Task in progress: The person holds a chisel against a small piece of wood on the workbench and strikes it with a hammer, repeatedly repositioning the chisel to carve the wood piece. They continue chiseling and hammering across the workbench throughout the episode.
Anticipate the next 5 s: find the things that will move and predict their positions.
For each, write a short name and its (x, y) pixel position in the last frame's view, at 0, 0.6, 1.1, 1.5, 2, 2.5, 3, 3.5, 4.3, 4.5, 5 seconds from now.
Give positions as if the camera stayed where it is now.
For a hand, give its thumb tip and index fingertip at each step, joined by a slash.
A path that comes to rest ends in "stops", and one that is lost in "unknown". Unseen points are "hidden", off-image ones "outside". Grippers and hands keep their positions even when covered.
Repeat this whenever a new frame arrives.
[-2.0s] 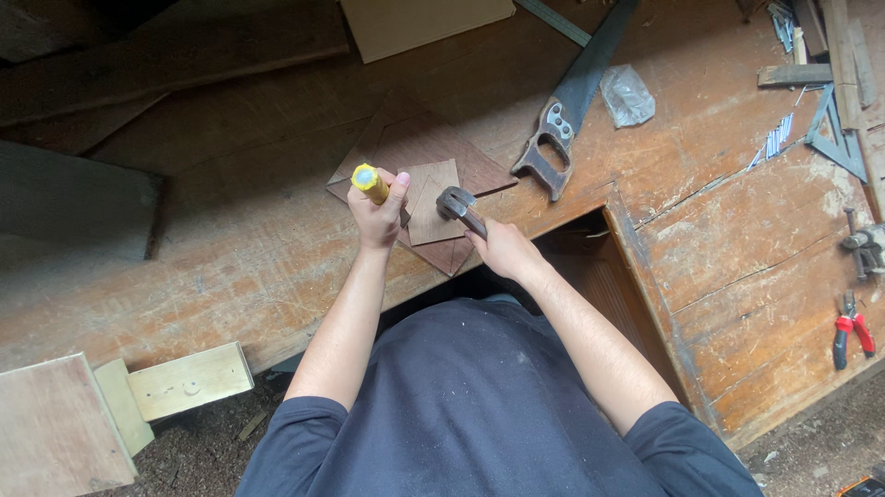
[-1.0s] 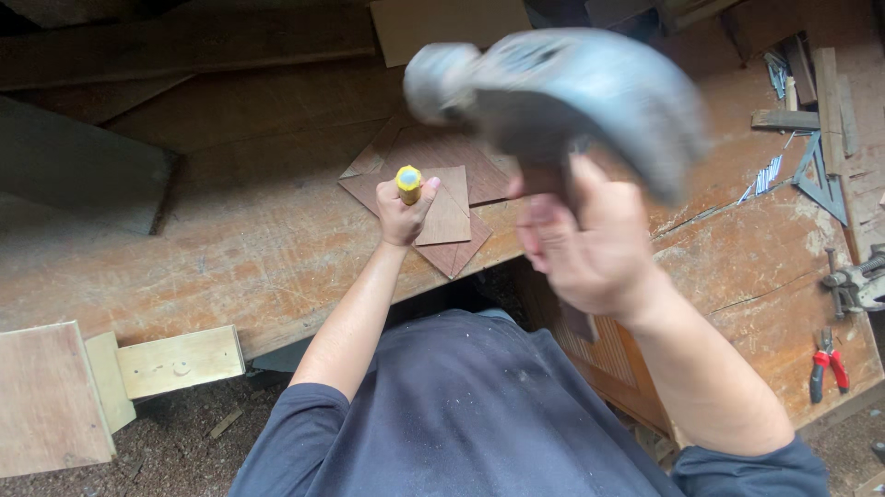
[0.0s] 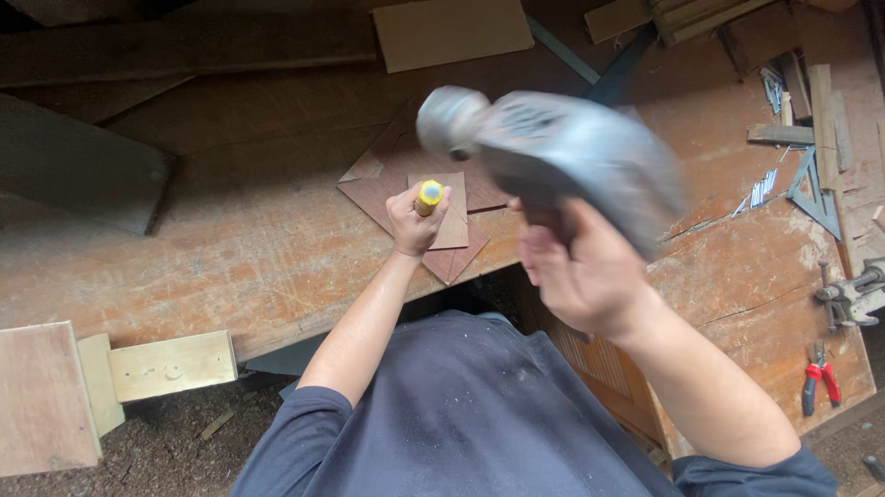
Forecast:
yellow-handled chisel: (427, 200) (413, 204) (474, 211) (443, 215) (430, 209) (424, 211) (420, 211) (414, 211) (424, 210) (389, 198) (384, 204)
claw hammer: (553, 182) (473, 202) (465, 224) (530, 198) (551, 214) (493, 209) (535, 217) (472, 208) (481, 199) (493, 189) (471, 220)
left hand: (450, 188)/(440, 192) (438, 190)/(433, 190) (472, 210)/(465, 204) (459, 205)/(454, 195) (451, 203)/(443, 203) (449, 210)/(445, 200) (447, 208)/(443, 203) (448, 207)/(442, 199) (452, 202)/(446, 196) (426, 189)/(415, 203) (420, 191)/(409, 203)
right hand: (519, 227)/(506, 205) (491, 239)/(492, 220) (487, 255)/(494, 240) (534, 235)/(530, 199) (534, 242)/(534, 224) (504, 244)/(508, 229) (526, 250)/(523, 230) (487, 242)/(494, 229) (490, 235)/(492, 215) (487, 222)/(489, 221) (469, 238)/(476, 246)

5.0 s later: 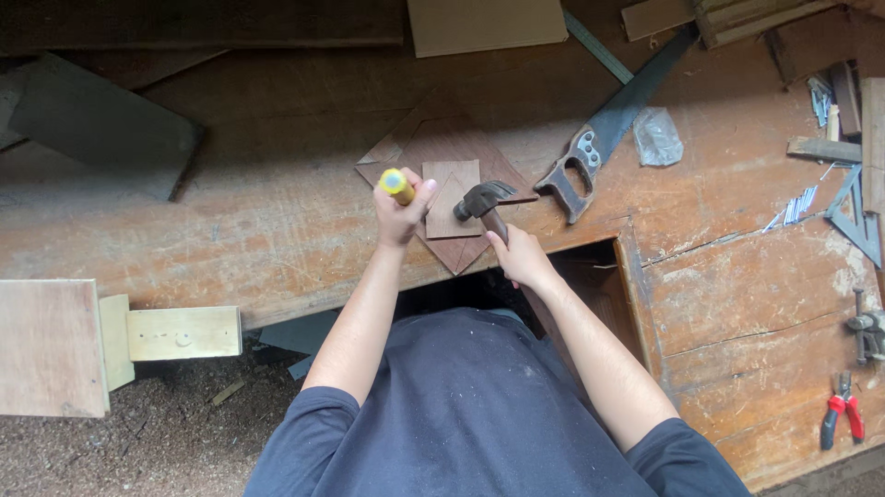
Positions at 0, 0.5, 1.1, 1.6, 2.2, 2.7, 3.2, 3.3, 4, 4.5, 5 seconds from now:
yellow-handled chisel: (398, 188) (333, 206) (360, 200) (368, 228) (377, 202) (371, 204) (376, 205) (380, 208) (376, 216) (388, 217) (370, 214)
claw hammer: (488, 213) (486, 219) (493, 220) (486, 225) (488, 237) (483, 241) (482, 244) (483, 245) (481, 238) (486, 223) (487, 231)
left hand: (436, 177)/(423, 189) (310, 161)/(316, 182) (383, 171)/(381, 189) (388, 205)/(386, 221) (408, 186)/(400, 201) (400, 188)/(393, 202) (402, 189)/(396, 204) (408, 193)/(403, 207) (405, 215)/(400, 212) (412, 199)/(404, 205) (401, 209)/(396, 218)
right hand: (484, 231)/(492, 240) (481, 235)/(492, 247) (485, 236)/(493, 248) (482, 246)/(487, 255) (481, 258)/(486, 261) (475, 261)/(478, 269) (472, 263)/(477, 268) (474, 265)/(480, 273) (477, 256)/(485, 262) (489, 241)/(500, 243) (486, 252)/(493, 264)

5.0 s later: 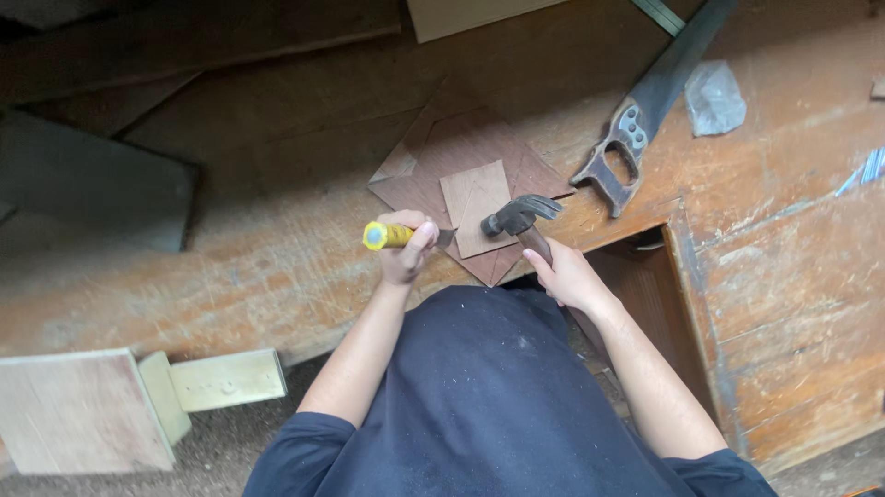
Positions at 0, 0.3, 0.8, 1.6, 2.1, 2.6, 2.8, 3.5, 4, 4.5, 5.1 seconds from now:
yellow-handled chisel: (398, 236) (396, 229) (410, 235) (415, 226) (429, 230) (467, 236) (479, 235) (496, 242) (395, 215) (383, 228) (449, 193)
claw hammer: (526, 228) (524, 237) (523, 234) (523, 234) (529, 238) (549, 254) (563, 240) (584, 270) (527, 236) (484, 274) (512, 270)
small light plywood piece: (477, 207) (477, 207) (477, 207) (477, 207) (477, 207) (477, 207) (477, 207) (477, 207) (449, 209) (448, 211) (447, 216)
left hand: (431, 225)/(427, 235) (421, 209)/(419, 219) (441, 221)/(439, 231) (450, 219)/(444, 226) (461, 218)/(458, 228) (498, 232)/(492, 213) (505, 228)/(494, 224) (525, 247)/(515, 232) (421, 202)/(420, 220) (413, 204)/(408, 217) (485, 177)/(479, 191)
right hand: (527, 253)/(535, 262) (522, 261)/(527, 266) (523, 258)/(529, 264) (521, 259)/(530, 260) (529, 267)/(535, 259) (558, 294)/(563, 277) (579, 286)/(584, 266) (590, 312)/(596, 290) (530, 268)/(537, 283) (498, 298)/(509, 295) (521, 297)/(528, 298)

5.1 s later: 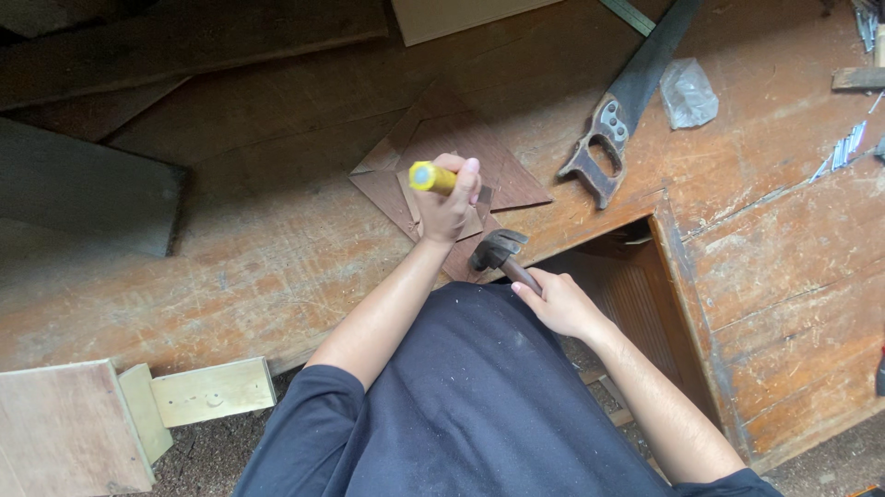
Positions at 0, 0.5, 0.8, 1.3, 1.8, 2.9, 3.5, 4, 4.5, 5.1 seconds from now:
yellow-handled chisel: (441, 181) (362, 195) (364, 194) (366, 207) (295, 184) (319, 226) (320, 233) (313, 245) (344, 228) (353, 261)
claw hammer: (505, 261) (471, 277) (451, 268) (511, 221) (461, 225) (479, 208) (470, 200) (467, 217) (490, 192) (469, 224)
small light plywood piece: (440, 204) (365, 198) (363, 196) (402, 186) (399, 187) (408, 214) (406, 214) (403, 220) (414, 219) (407, 223)
large reddish plywood board: (454, 173) (454, 173) (454, 173) (485, 134) (476, 122) stops
left hand: (476, 164)/(470, 178) (395, 171)/(393, 187) (394, 174)/(390, 186) (397, 188)/(393, 201) (320, 155)/(328, 171) (337, 201)/(336, 217) (341, 210)/(339, 225) (337, 219)/(333, 233) (365, 207)/(363, 221) (371, 234)/(372, 244)
right hand: (515, 286)/(522, 289) (486, 296)/(492, 297) (468, 284)/(476, 284) (522, 244)/(535, 242) (472, 246)/(483, 256) (486, 234)/(493, 233) (476, 225)/(485, 224) (478, 237)/(486, 238) (496, 215)/(506, 215) (481, 249)/(486, 244)

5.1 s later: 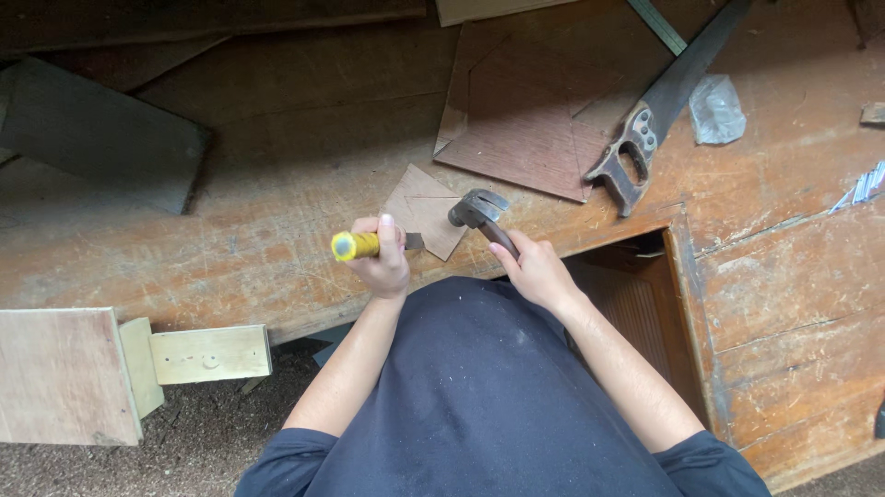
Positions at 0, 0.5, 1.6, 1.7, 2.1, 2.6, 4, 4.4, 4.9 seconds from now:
yellow-handled chisel: (368, 244) (386, 252) (427, 233) (435, 231) (442, 231) (452, 231) (406, 184) (394, 191) (398, 170)
claw hammer: (485, 222) (478, 233) (504, 217) (536, 204) (498, 265) (542, 252) (539, 213) (442, 207) (422, 155)
small light plywood piece: (426, 211) (365, 156) stops
left hand: (388, 219)/(388, 229) (418, 233)/(407, 236) (457, 226)/(440, 237) (464, 225)/(444, 234) (471, 237)/(457, 230) (479, 233)/(469, 225) (433, 180)/(419, 185) (427, 187)/(421, 172) (423, 162)/(415, 171)
right hand: (495, 247)/(500, 244) (485, 257)/(492, 257) (507, 247)/(508, 238) (539, 247)/(528, 234) (521, 312)/(523, 290) (548, 302)/(540, 273) (487, 253)/(487, 223) (460, 247)/(465, 221) (438, 217)/(440, 167)

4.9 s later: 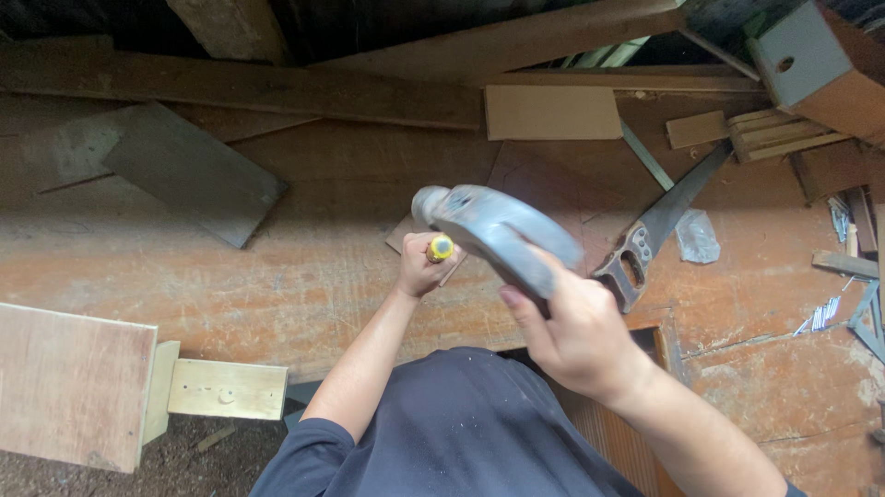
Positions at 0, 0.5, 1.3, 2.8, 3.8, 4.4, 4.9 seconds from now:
yellow-handled chisel: (438, 250) (425, 256) (448, 254) (451, 252) (460, 253) (453, 252) (464, 251)
claw hammer: (503, 246) (477, 259) (512, 268) (542, 262) (571, 263) (519, 271) (654, 294)
left hand: (462, 247)/(452, 253) (456, 255)/(454, 249) (473, 253)/(465, 244) (474, 253)/(463, 249) (481, 255)/(464, 252) (480, 257)/(471, 243) (483, 254)/(465, 250)
right hand: (509, 293)/(515, 257) (493, 296)/(504, 278) (526, 302)/(527, 276) (542, 307)/(541, 272) (564, 309)/(553, 281) (518, 304)/(516, 280) (647, 340)/(605, 298)

